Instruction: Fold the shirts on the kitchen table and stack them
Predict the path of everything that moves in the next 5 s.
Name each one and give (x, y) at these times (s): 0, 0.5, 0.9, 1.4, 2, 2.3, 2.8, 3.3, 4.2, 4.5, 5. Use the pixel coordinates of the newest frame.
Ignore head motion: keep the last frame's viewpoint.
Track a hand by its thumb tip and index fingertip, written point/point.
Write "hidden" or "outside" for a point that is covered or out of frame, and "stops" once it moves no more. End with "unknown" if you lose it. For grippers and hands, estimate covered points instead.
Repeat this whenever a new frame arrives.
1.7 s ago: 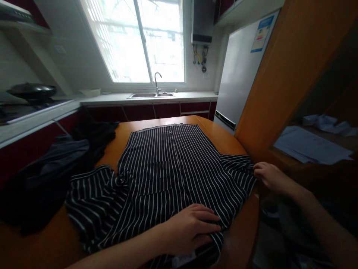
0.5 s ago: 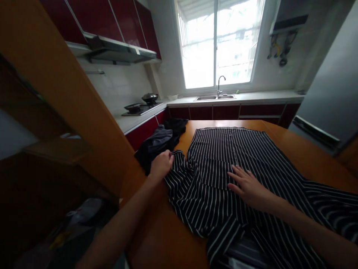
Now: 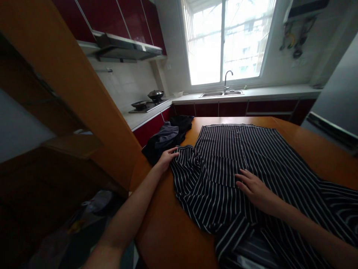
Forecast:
black shirt with white stripes: (246, 166) (244, 164) (237, 168) (234, 179) stops
left hand: (180, 153)/(178, 147) (158, 152)/(155, 144) (146, 166)/(140, 158) (179, 227)/(189, 226) (182, 223)/(187, 227) (224, 178)/(228, 167) (239, 162)/(240, 153) (219, 138)/(217, 134) (218, 137)/(216, 133) (216, 139)/(216, 134) (202, 148)/(201, 141)

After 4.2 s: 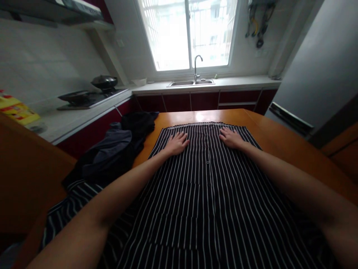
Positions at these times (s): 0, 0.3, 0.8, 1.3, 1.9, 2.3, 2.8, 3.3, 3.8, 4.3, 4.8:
black shirt with white stripes: (207, 209) (207, 209) (207, 209) (207, 209) (207, 209) (207, 209) (207, 209) (207, 209) (207, 209) (217, 234) (220, 237)
left hand: (190, 141)/(187, 135) (187, 145)/(187, 137) (168, 163)/(167, 151) (169, 194)/(168, 175) outside/(182, 261) outside outside outside/(226, 254) outside outside outside
right hand: (219, 136)/(220, 130) (227, 134)/(229, 127) (246, 150)/(246, 142) (242, 189)/(241, 172) (249, 233)/(243, 204) outside outside (225, 242)/(218, 210) (226, 244)/(216, 215) outside unknown

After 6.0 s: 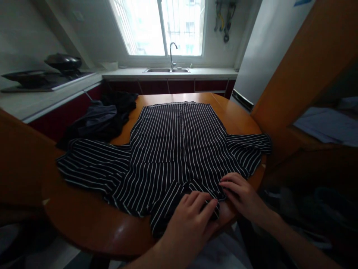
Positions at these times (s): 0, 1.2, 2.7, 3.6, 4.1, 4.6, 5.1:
left hand: (212, 220)/(216, 205) (218, 227)/(221, 201) (138, 212)/(141, 214) (151, 209)/(161, 188) (175, 234)/(184, 199) (161, 228)/(174, 212) (171, 186)/(177, 166)
right hand: (225, 188)/(217, 185) (230, 199)/(221, 197) (160, 226)/(156, 229) (156, 247)/(146, 235) (211, 173)/(202, 160) (211, 178)/(203, 166) (195, 181)/(188, 163)

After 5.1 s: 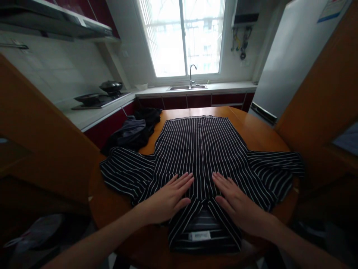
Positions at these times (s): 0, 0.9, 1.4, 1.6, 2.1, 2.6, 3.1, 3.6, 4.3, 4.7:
left hand: (191, 198)/(198, 178) (203, 167)/(205, 156) (204, 167)/(206, 156) (204, 167)/(205, 156) (203, 167)/(205, 157) (205, 168)/(205, 157) stops
right hand: (215, 196)/(209, 176) (204, 163)/(203, 152) (216, 159)/(218, 149) (227, 159)/(230, 149) (210, 161)/(209, 150) (214, 140)/(215, 135) (205, 141)/(205, 136) (205, 141)/(205, 136) (198, 148)/(194, 143) (199, 146)/(196, 141)

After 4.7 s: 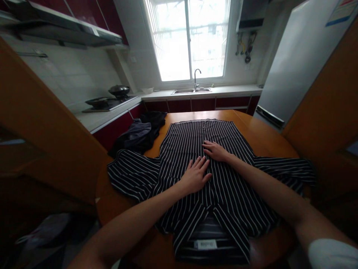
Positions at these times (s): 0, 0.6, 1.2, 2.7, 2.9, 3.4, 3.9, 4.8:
left hand: (211, 175)/(210, 162) (202, 171)/(201, 157) (195, 162)/(192, 152) (177, 188)/(180, 170) (180, 187)/(176, 170) (175, 200)/(176, 178) (166, 223)/(170, 191) (186, 155)/(186, 155)

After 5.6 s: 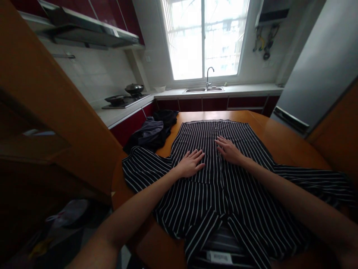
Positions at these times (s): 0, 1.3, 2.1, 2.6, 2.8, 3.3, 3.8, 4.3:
left hand: (204, 164)/(205, 154) (199, 160)/(198, 151) (198, 158)/(196, 151) (133, 149)/(132, 147) unknown
right hand: (217, 148)/(212, 140) (203, 163)/(200, 155) (203, 164)/(200, 156) (203, 164)/(200, 156) (203, 164)/(200, 157) (204, 164)/(200, 157) (202, 159)/(197, 154) (202, 155)/(199, 153)

